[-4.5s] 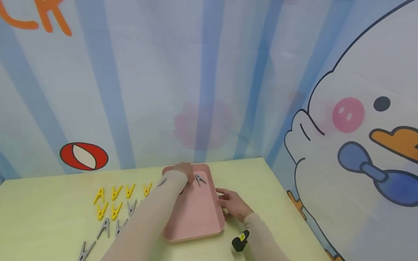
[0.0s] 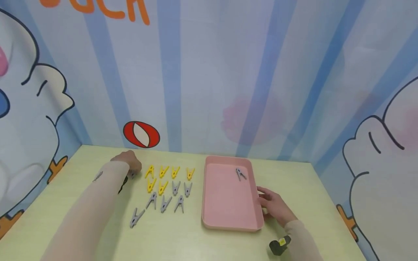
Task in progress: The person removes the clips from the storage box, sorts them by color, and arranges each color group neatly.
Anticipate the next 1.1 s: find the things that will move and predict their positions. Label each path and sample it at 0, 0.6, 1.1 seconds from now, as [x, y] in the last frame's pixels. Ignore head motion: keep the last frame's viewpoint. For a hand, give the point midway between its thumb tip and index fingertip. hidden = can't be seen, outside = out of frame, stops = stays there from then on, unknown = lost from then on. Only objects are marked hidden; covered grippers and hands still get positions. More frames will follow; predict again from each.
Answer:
left hand: [141, 166] [167, 149] [191, 149]

